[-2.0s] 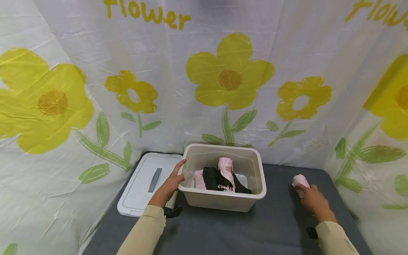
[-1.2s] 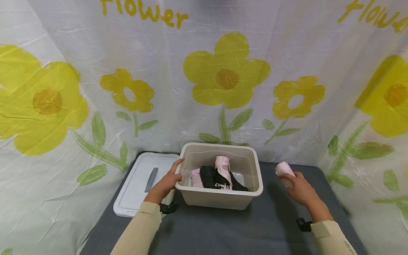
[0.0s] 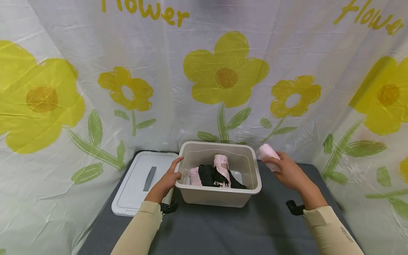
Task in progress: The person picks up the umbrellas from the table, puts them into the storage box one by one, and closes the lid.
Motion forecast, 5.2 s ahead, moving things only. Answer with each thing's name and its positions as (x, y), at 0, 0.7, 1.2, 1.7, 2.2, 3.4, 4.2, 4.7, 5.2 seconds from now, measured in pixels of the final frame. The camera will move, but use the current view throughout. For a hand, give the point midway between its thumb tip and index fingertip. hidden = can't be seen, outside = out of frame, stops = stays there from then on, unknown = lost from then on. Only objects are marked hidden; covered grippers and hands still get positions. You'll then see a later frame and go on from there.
pink folded umbrella: (271, 158) (259, 153) (248, 152) (242, 152) (237, 154) (233, 158) (239, 177) stops
right hand: (265, 165) (253, 161) (244, 161) (238, 160) (232, 162) (225, 161) (230, 158) (230, 164) (230, 166)

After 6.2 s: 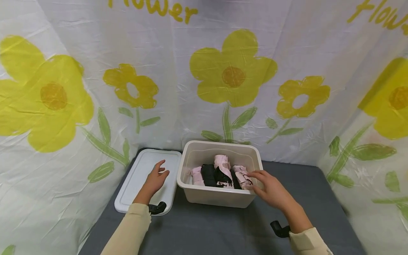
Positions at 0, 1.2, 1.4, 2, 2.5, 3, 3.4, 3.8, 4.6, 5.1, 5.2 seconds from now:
white box lid with gray handle: (150, 178) (150, 178) (152, 179) (147, 183) (145, 181) (140, 176) (137, 174) (136, 173) (151, 167) (158, 163) (160, 162)
left hand: (163, 164) (152, 174) (151, 174) (147, 180) (145, 176) (139, 170) (136, 167) (134, 165) (147, 164) (155, 161) (156, 160)
right hand: (243, 181) (246, 193) stops

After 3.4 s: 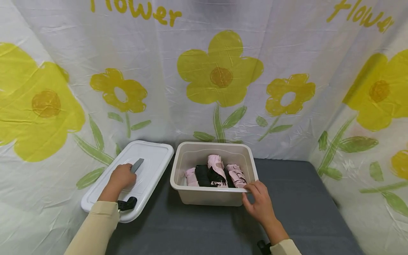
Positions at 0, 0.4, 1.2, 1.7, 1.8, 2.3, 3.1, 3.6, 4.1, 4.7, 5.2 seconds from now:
white box lid with gray handle: (130, 178) (128, 177) (143, 170) (150, 166) (152, 165) (159, 163) (173, 163) (179, 163) (187, 162) (196, 163) (203, 164)
left hand: (129, 171) (127, 169) (140, 168) (147, 164) (149, 163) (157, 160) (171, 160) (177, 160) (185, 159) (194, 160) (200, 161)

